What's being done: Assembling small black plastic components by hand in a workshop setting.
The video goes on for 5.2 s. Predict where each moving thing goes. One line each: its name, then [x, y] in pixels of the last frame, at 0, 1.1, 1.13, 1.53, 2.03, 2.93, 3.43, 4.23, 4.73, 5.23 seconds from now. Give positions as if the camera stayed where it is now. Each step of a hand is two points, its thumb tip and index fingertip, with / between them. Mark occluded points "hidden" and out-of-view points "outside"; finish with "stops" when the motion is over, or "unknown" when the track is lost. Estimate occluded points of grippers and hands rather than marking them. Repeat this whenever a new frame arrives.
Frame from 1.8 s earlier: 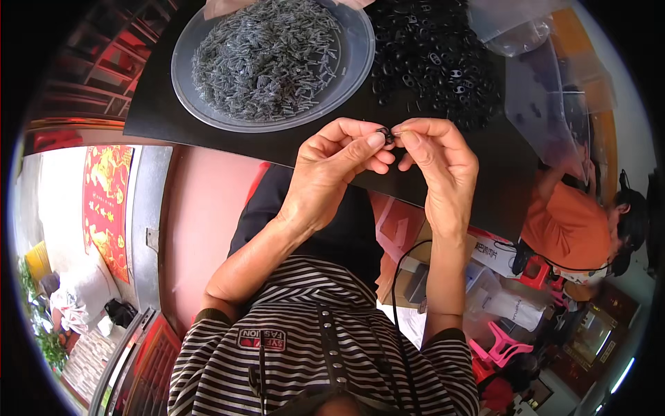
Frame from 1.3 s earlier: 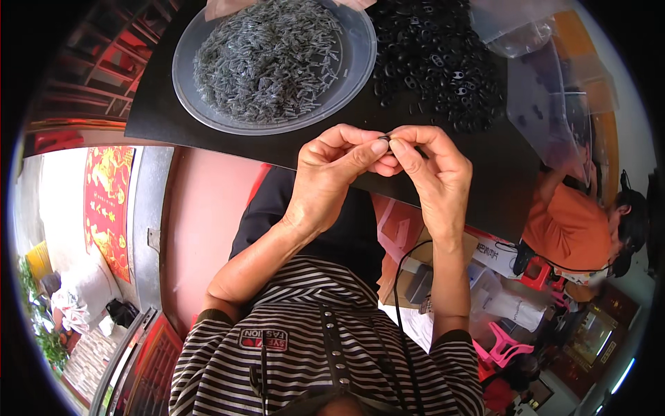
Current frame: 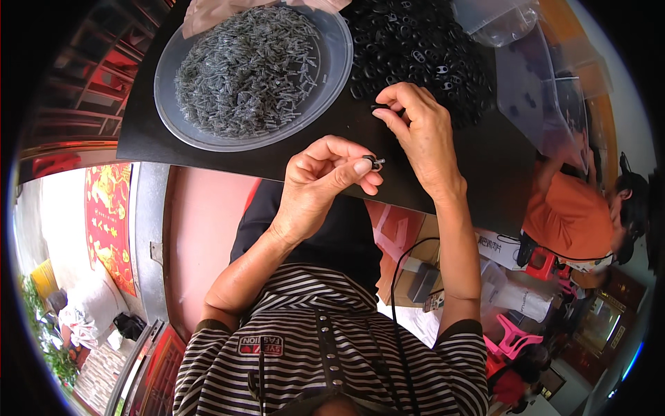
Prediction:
black oval plastic piece: [370, 161] [374, 146] [375, 146] [379, 136] stops
black oval plastic piece: [380, 107] [394, 130] [396, 132] [397, 131] [390, 127] [389, 127] [389, 134] [392, 124] [387, 130] [382, 129]
small metal spring: [380, 161] [382, 143] [385, 143] [387, 131] [382, 132] [381, 131] [384, 134] [384, 130] hidden hidden
left hand: [362, 162]/[367, 156] [362, 146]/[370, 141] [365, 144]/[373, 140] [367, 135]/[374, 132] [364, 133]/[370, 134] [366, 134]/[369, 134] [370, 136]/[371, 135] [369, 132]/[371, 132] [366, 136]/[373, 134] [358, 134]/[368, 133]
right hand: [382, 112]/[383, 100] [397, 143]/[401, 128] [400, 142]/[404, 128] [411, 131]/[409, 119] [407, 120]/[401, 113] [401, 130]/[395, 114] [399, 137]/[394, 123] [402, 133]/[402, 116] [393, 142]/[396, 120] [382, 148]/[390, 118]

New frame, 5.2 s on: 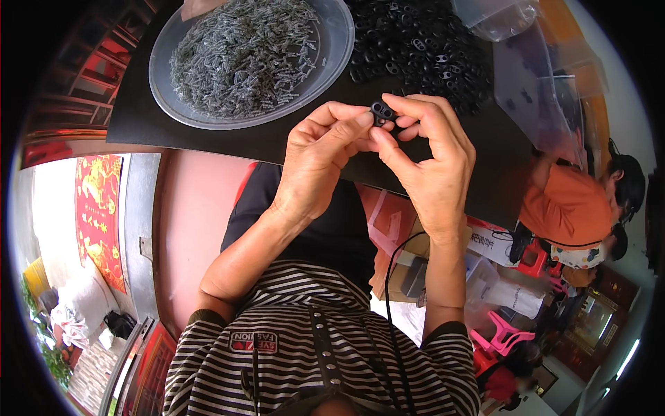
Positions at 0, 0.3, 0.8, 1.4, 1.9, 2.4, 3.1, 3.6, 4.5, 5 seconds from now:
black oval plastic piece: [378, 118] [379, 120] [377, 121] [380, 126] [379, 126] [378, 124] [379, 118] [377, 121] [388, 128] [382, 127]
black oval plastic piece: [383, 110] [384, 113] [380, 118] [383, 125] [382, 125] [381, 124] [384, 118] [382, 121] [391, 127] [384, 127]
left hand: [358, 114]/[368, 114] [358, 117]/[369, 119] [358, 121]/[368, 125] [363, 117]/[369, 127] [362, 115]/[370, 126] [358, 114]/[365, 123] [362, 115]/[375, 110] [367, 126]/[373, 111] [369, 122]/[378, 124] [365, 123]/[372, 127]
right hand: [383, 130]/[392, 98] [384, 133]/[394, 104] [383, 132]/[388, 106] [384, 135]/[389, 109] [378, 141]/[386, 111] [374, 138]/[381, 108] [390, 127]/[392, 109] [396, 133]/[402, 117] [409, 129]/[403, 120] [386, 138]/[396, 125]

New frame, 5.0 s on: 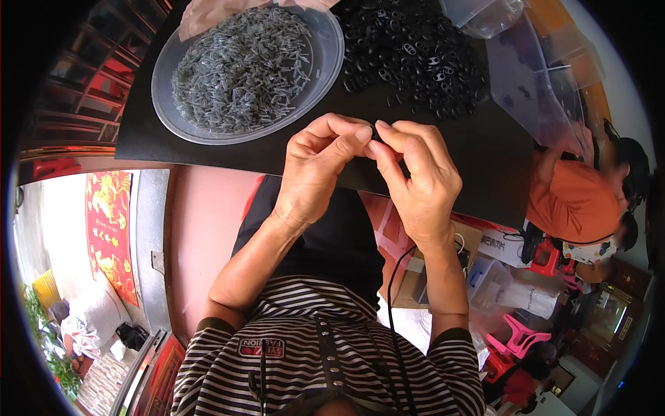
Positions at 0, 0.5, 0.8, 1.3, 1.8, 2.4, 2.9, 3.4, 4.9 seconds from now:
black oval plastic piece: [374, 132] [423, 113] hidden hidden hidden hidden hidden hidden hidden
black oval plastic piece: [376, 132] [425, 113] hidden hidden hidden hidden hidden hidden hidden
black oval plastic piece: hidden hidden [394, 101] [394, 101] [395, 100] [389, 121] [342, 133] [320, 139] [336, 137]
left hand: [357, 130]/[364, 133] [347, 120]/[371, 121] [341, 125]/[364, 128] [340, 124]/[364, 125] [350, 127]/[372, 131] [377, 134]/[378, 117] [330, 133]/[345, 134] [318, 141]/[331, 130] [330, 133]/[342, 128]
right hand: [380, 143]/[387, 129] [430, 113]/[408, 107] [558, 102]/[553, 92] [472, 115]/[473, 108] [402, 109]/[401, 95] [400, 121]/[398, 116] [376, 99]/[371, 102] [300, 66]/[300, 61] [305, 61]/[308, 57]

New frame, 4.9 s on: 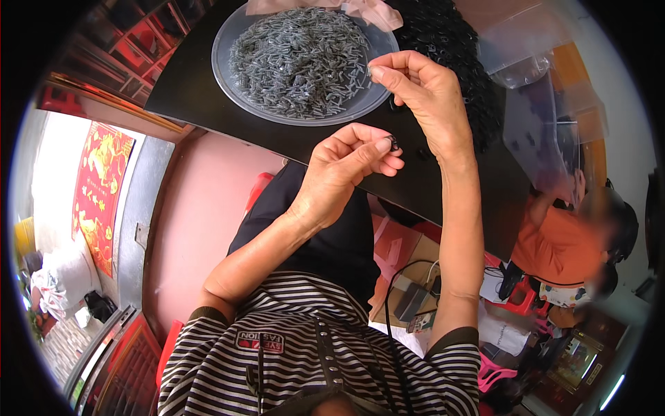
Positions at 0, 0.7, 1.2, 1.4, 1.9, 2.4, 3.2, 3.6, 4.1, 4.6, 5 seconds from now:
black oval plastic piece: [393, 144] hidden hidden hidden hidden hidden [401, 125] [413, 134] [409, 136] stops
small metal spring: [370, 72] hidden hidden hidden hidden hidden hidden [415, 134] [409, 135] [408, 137] [404, 135]
left hand: [381, 140]/[389, 138] [394, 145]/[401, 146] [400, 139]/[404, 140] [404, 138]/[407, 141] [403, 140]/[404, 143] [397, 139]/[399, 139] [390, 125]/[395, 123] [398, 131]/[405, 131] [396, 132]/[402, 134] [397, 133]/[403, 137] [388, 133]/[394, 133]
right hand: [376, 72]/[375, 68] [386, 81]/[388, 73] [387, 79]/[388, 74] [384, 69]/[387, 61] [382, 60]/[385, 55] [393, 60]/[396, 60] [425, 124]/[420, 119] [431, 132]/[422, 127] [424, 133]/[416, 131] [423, 138]/[415, 130] [468, 161]/[470, 156]

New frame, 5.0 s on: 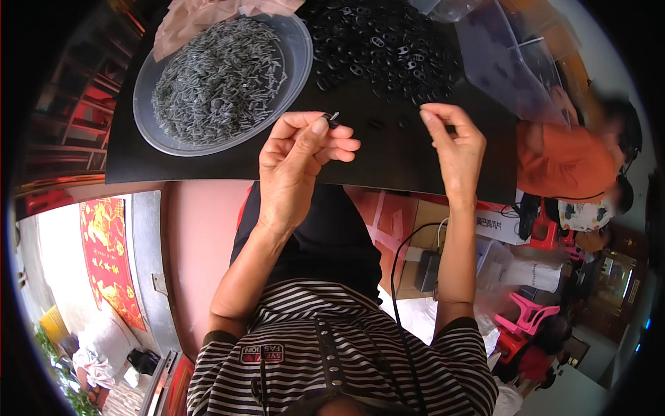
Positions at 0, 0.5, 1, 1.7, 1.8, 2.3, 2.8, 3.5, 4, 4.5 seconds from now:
black oval plastic piece: [329, 121] [327, 122] [338, 123] [367, 122] [367, 124] [366, 124] [364, 120] [365, 122] [367, 121] [377, 139]
small metal spring: [335, 115] [332, 118] [344, 118] [371, 117] [372, 118] hidden hidden hidden hidden hidden
black oval plastic piece: [403, 123] [405, 118] [400, 121] [379, 109] [379, 110] [373, 117] [367, 115] [368, 117] [370, 118] [376, 137]
left hand: [315, 121]/[325, 117] [312, 123]/[324, 121] [324, 124]/[333, 121] [356, 123]/[360, 124] [356, 123]/[360, 124] [362, 125]/[361, 128] [352, 121]/[359, 123] [350, 122]/[359, 124] [351, 121]/[363, 128] [365, 142]/[370, 147]
right hand: [427, 114]/[428, 108] [408, 125]/[410, 109] [409, 123]/[405, 115] [394, 107]/[384, 115] [394, 107]/[384, 116] [390, 113]/[385, 116] [382, 124]/[377, 107] [370, 136]/[377, 111] [375, 133]/[381, 113] [382, 146]/[380, 130]

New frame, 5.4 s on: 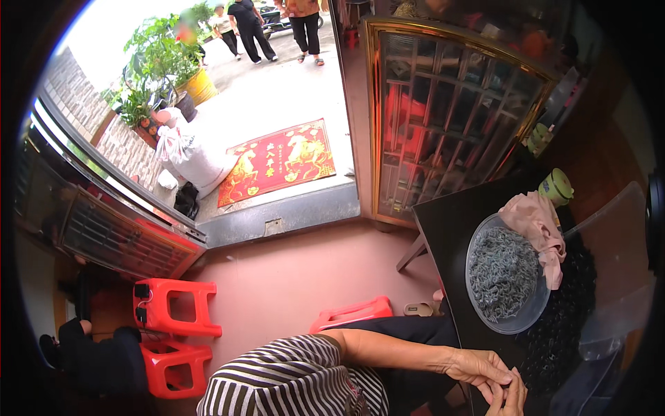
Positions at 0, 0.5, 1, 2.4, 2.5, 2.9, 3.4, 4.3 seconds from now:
left hand: [512, 374]/[510, 388] [511, 374]/[509, 386] [506, 382]/[507, 389] [507, 387]/[502, 398] [505, 387]/[502, 396] [509, 371]/[506, 386] [502, 379]/[504, 378] [504, 373]/[506, 378]
right hand: [505, 381]/[517, 369] [503, 380]/[512, 371] [504, 387]/[511, 373] [510, 394]/[512, 388] [512, 392]/[513, 387] [513, 385]/[514, 380] [511, 384]/[512, 383] unknown

